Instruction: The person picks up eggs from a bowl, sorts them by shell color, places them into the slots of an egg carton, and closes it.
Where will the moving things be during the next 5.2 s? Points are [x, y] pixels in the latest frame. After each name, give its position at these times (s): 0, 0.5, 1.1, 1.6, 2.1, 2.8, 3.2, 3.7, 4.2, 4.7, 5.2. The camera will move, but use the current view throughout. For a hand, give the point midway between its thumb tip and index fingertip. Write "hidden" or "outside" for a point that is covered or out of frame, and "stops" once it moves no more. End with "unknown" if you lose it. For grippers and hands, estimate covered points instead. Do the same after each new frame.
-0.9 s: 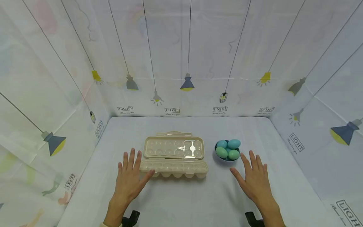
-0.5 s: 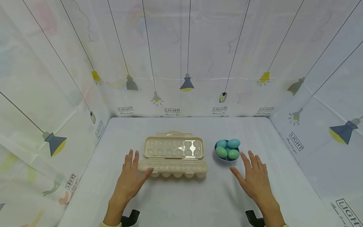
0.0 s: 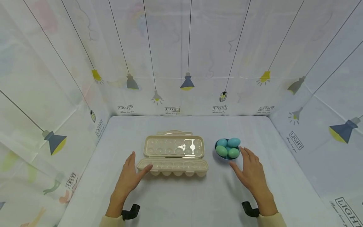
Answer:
green egg: [222, 151] [222, 151] [222, 151] [220, 150] [220, 150] [219, 149] [200, 147] [167, 156] [146, 173] [142, 178] [143, 179]
left hand: [147, 157] [148, 161] [150, 164] [150, 168] [150, 172] [150, 174] stops
right hand: [239, 155] [232, 151] [226, 149] [224, 149] [223, 148] [222, 147] [202, 144] [170, 155] [149, 171] [146, 175] [146, 179]

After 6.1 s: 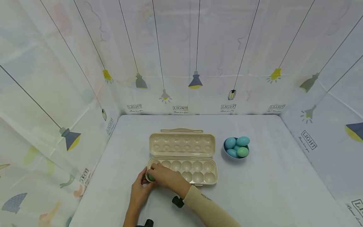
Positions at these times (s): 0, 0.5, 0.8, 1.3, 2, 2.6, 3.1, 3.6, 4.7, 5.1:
right hand: [156, 177] [156, 177] [156, 176] [174, 155] [220, 136] [241, 145] [242, 149] [242, 149] [243, 148] [240, 146]

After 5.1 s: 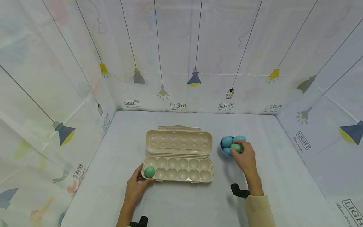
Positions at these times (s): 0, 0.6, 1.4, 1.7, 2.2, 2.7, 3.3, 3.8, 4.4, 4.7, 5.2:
green egg: [237, 148] [219, 147] [181, 160] [170, 164] [161, 170] stops
right hand: [237, 145] [219, 144] [181, 157] [172, 162] [164, 168] [163, 169] [162, 170] [161, 169] [171, 160] [182, 152] [206, 134]

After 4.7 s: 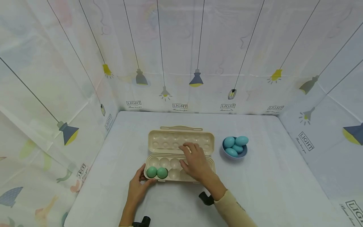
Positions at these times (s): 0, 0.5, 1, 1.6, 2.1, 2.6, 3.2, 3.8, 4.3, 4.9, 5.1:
blue egg: [242, 141] [242, 141] [242, 141] [242, 141] [238, 141] [237, 141] [234, 140] [212, 138] [186, 142] [159, 156] [155, 158]
right hand: [184, 152] [208, 134] [232, 128] [241, 137] [241, 140] [241, 140] [237, 139] [212, 137] [187, 142] [162, 155] [158, 157]

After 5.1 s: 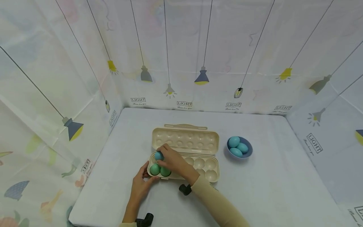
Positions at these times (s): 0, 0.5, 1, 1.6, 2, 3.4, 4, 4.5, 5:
right hand: [162, 155] [160, 157] [161, 157] [161, 157] [162, 155] [230, 124] [239, 132] [237, 137] [236, 139]

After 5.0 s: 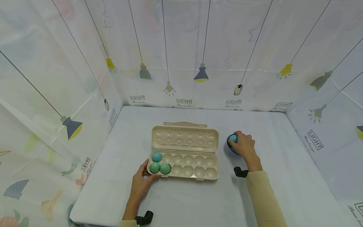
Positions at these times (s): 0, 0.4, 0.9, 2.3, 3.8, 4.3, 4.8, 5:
blue egg: [233, 139] [233, 139] [233, 135] [177, 149] [166, 158] stops
right hand: [236, 136] [236, 137] [235, 132] [180, 149] [170, 158] stops

